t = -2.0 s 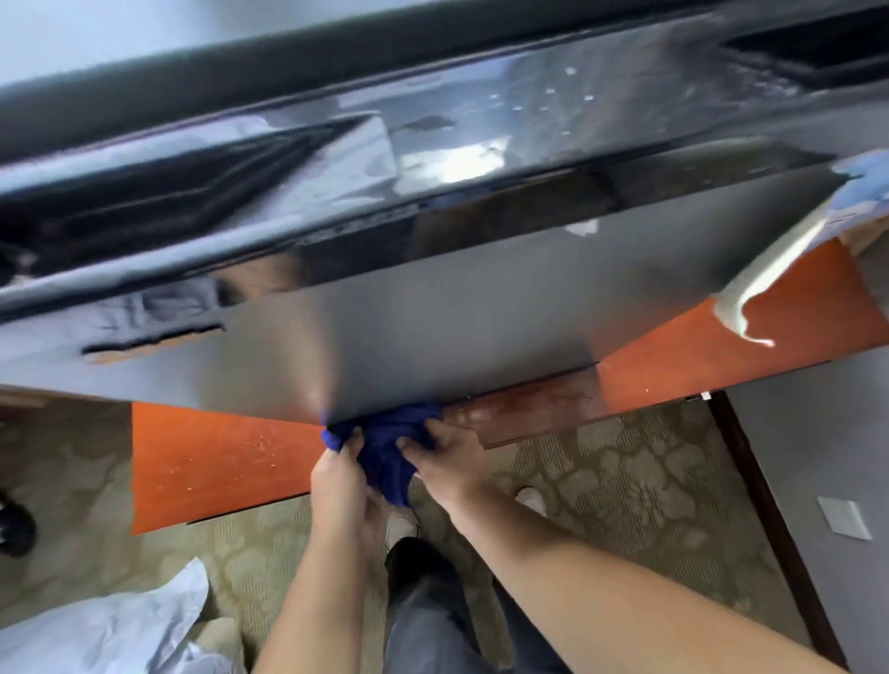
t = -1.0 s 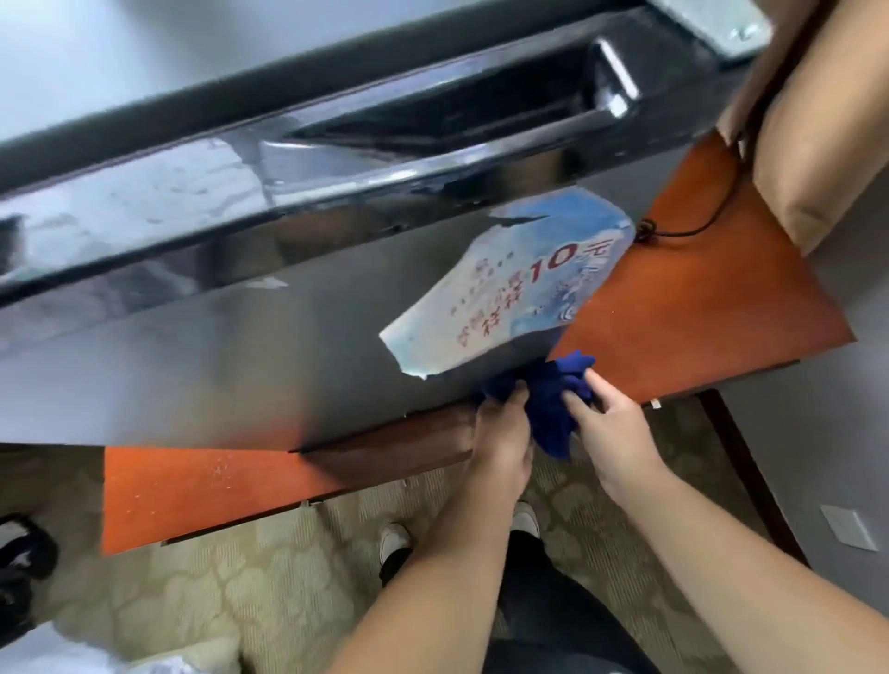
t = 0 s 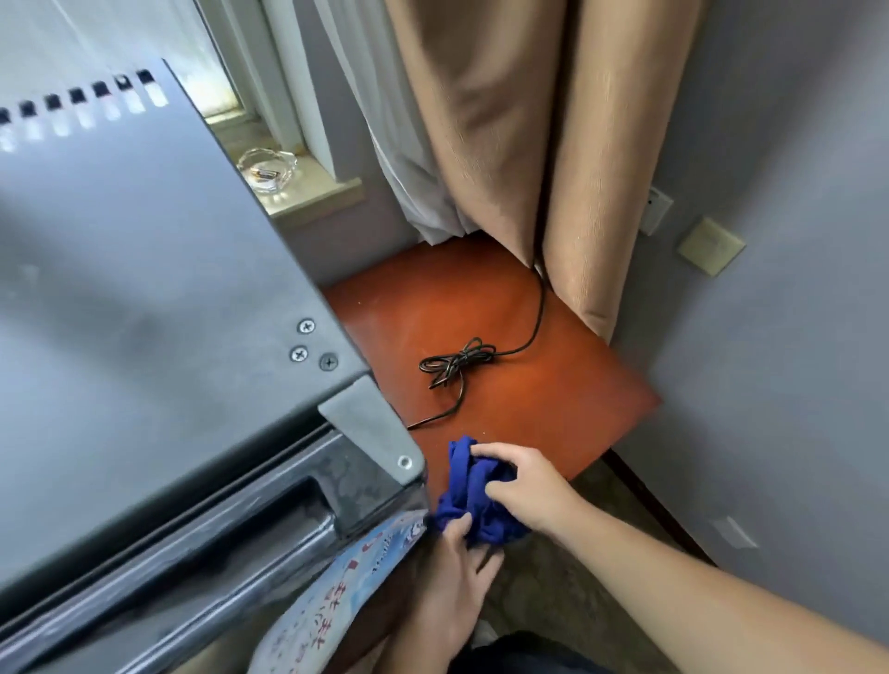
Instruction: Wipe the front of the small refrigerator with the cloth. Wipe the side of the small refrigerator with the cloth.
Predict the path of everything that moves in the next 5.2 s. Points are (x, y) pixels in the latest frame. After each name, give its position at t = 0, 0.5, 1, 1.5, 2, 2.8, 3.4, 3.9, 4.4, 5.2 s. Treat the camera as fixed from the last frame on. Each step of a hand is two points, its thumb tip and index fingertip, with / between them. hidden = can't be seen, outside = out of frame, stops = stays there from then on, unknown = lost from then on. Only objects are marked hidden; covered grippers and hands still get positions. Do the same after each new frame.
blue cloth: (476, 495) (462, 456) (492, 447) (521, 457) (456, 351) (352, 243) (307, 185) (423, 344) (387, 364) (390, 355)
left hand: (470, 522)/(475, 499) (477, 477)/(457, 455) (489, 445)/(486, 424) (545, 441)/(513, 446) (540, 307)/(462, 132) (328, 227)/(325, 196) (286, 189)/(280, 169) (402, 332)/(393, 272) (500, 389)/(481, 405) (427, 367)/(406, 365)
right hand: (497, 494)/(469, 455) (474, 446)/(444, 432) (511, 430)/(474, 413) (569, 501)/(482, 387) (460, 380)/(438, 336) (394, 216)/(376, 199) (428, 227)/(418, 220) (393, 304)/(369, 311) (400, 358)/(387, 355) (410, 381)/(394, 350)

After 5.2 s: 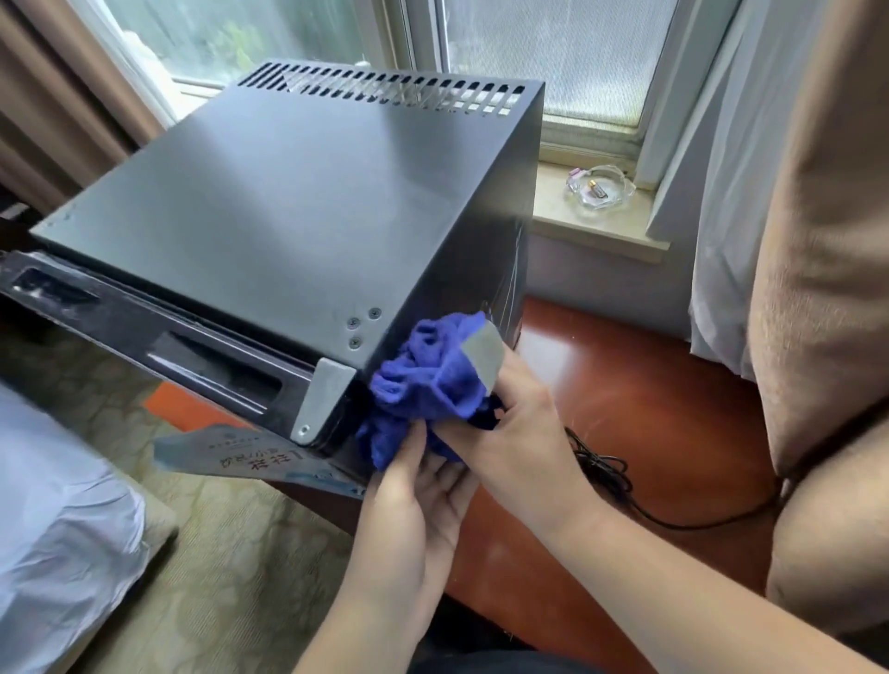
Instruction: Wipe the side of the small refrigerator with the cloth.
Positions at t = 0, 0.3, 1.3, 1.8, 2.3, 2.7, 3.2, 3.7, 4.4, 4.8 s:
blue cloth: (431, 382) (460, 446) (486, 439) (432, 523) (449, 408) (473, 456) (508, 351) (491, 402) (524, 276) (521, 351)
left hand: (430, 414)/(449, 402) (453, 459)/(462, 455) (458, 459)/(471, 446) (427, 533)/(437, 521) (426, 434)/(463, 401) (476, 466)/(482, 467) (505, 364)/(517, 363) (489, 415)/(496, 410) (527, 293)/(532, 281) (520, 353)/(527, 350)
right hand: (423, 410)/(432, 381) (467, 468)/(476, 482) (530, 462)/(532, 423) (452, 527)/(444, 506) (453, 404)/(459, 365) (478, 471)/(473, 452) (522, 379)/(534, 344) (508, 427)/(502, 399) (528, 317)/(537, 280) (535, 381)/(538, 343)

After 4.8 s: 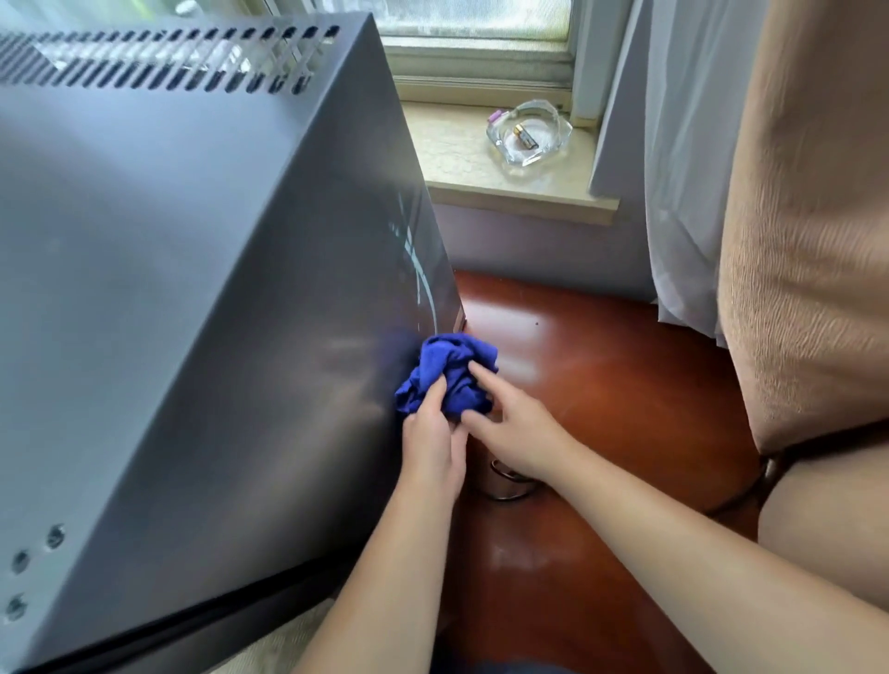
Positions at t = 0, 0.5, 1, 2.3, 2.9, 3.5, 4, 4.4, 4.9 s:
blue cloth: (447, 375) (443, 186) (454, 366) (478, 258) (437, 442) (351, 360) (414, 541) (393, 554) (340, 638)
left hand: (446, 378)/(456, 371) (436, 214)/(451, 201) (448, 371)/(469, 365) (473, 273)/(494, 268) (430, 463)/(438, 451) (327, 441)/(350, 382) (413, 554)/(417, 540) (377, 577)/(388, 546) outside/(341, 626)
right hand: (466, 415)/(468, 359) (459, 254)/(466, 192) (476, 390)/(467, 353) (495, 297)/(489, 255) (454, 487)/(446, 443) (381, 453)/(371, 388) (435, 610)/(435, 532) (414, 582)/(434, 499) (379, 646)/(399, 580)

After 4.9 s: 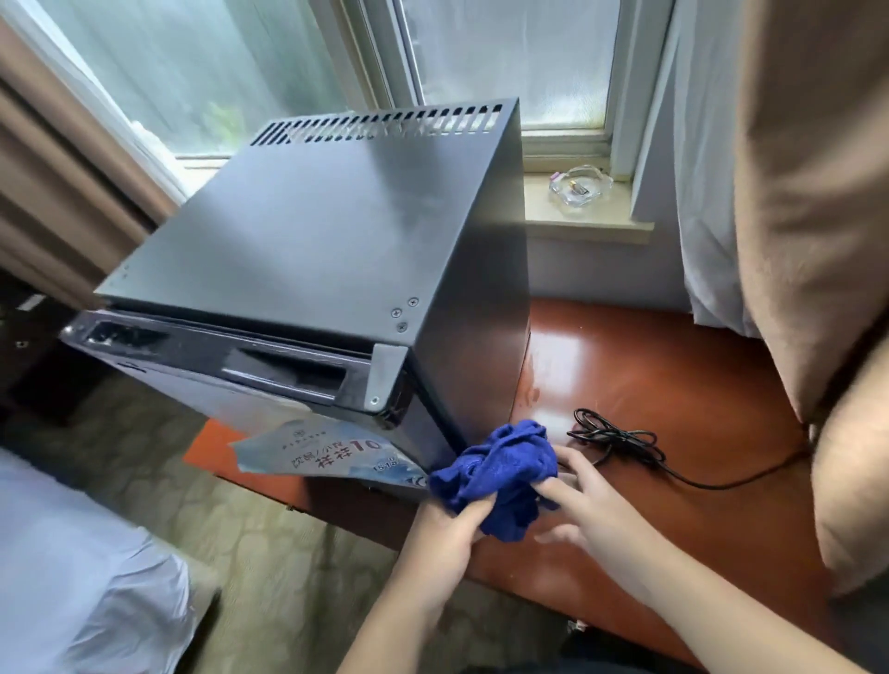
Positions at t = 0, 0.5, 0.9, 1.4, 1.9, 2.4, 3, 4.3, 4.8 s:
blue cloth: (497, 475) (305, 655) (128, 622) (154, 427) (78, 383) (81, 320) (137, 289) (230, 149) (224, 160)
left hand: (500, 485)/(501, 460) outside/(311, 645) (124, 647)/(167, 584) (104, 448)/(147, 417) (51, 390)/(83, 373) (87, 322)/(84, 315) (135, 293)/(141, 294) (236, 152)/(240, 166) (229, 166)/(224, 167)
right hand: (525, 483)/(529, 453) outside/(357, 628) (118, 652)/(150, 607) (195, 449)/(196, 414) (75, 399)/(106, 386) (35, 351)/(89, 339) (103, 306)/(133, 297) (202, 155)/(223, 144) (198, 169)/(214, 160)

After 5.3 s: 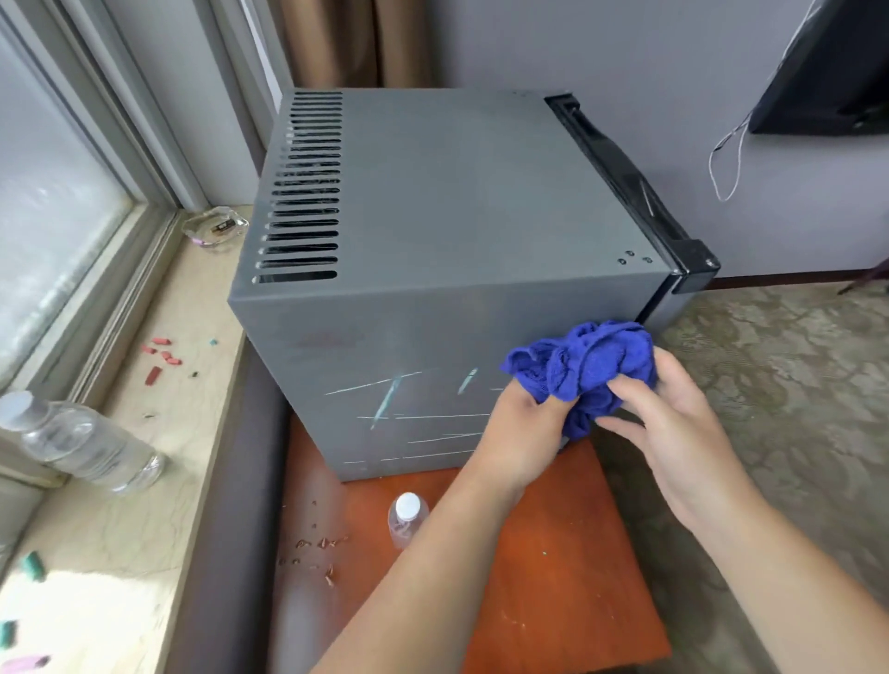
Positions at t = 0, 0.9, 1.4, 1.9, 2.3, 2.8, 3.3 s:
blue cloth: (586, 367) (281, 419) (534, 404) (541, 427) (358, 432) (398, 436) (547, 433)
left hand: (583, 371)/(593, 376) (263, 428)/(281, 420) (530, 402)/(540, 419) (527, 425)/(538, 434) (337, 428)/(362, 436) (388, 442)/(413, 445) (558, 436)/(571, 455)
right hand: (610, 379)/(602, 348) (324, 443)/(323, 395) (561, 419)/(554, 392) (552, 422)/(543, 415) (392, 434)/(387, 432) (431, 437)/(415, 433) (542, 418)/(540, 420)

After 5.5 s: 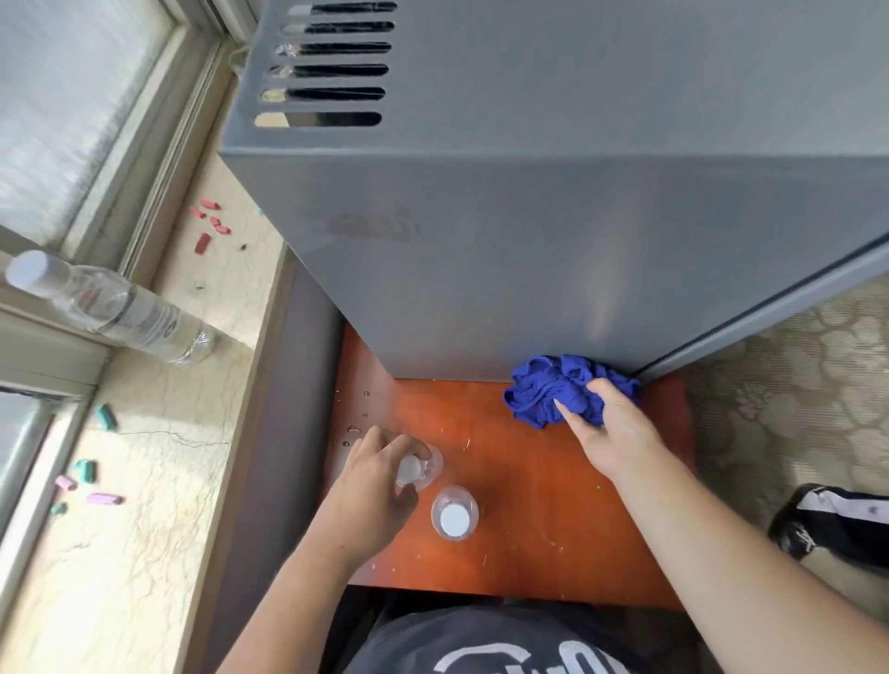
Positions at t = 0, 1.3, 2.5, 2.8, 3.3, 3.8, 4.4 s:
blue cloth: (567, 389) (591, 399) (797, 289) outside (785, 327) (397, 258) (365, 255)
left hand: (406, 490)/(428, 461) (411, 478)/(427, 434) (804, 351)/(762, 317) outside/(849, 302) (761, 371)/(751, 365) (377, 323)/(389, 280) (337, 315)/(345, 257)
right hand: (584, 384)/(577, 383) (607, 397)/(616, 396) (790, 300)/(791, 270) outside (777, 330)/(804, 299) (381, 281)/(421, 210) (386, 285)/(411, 237)

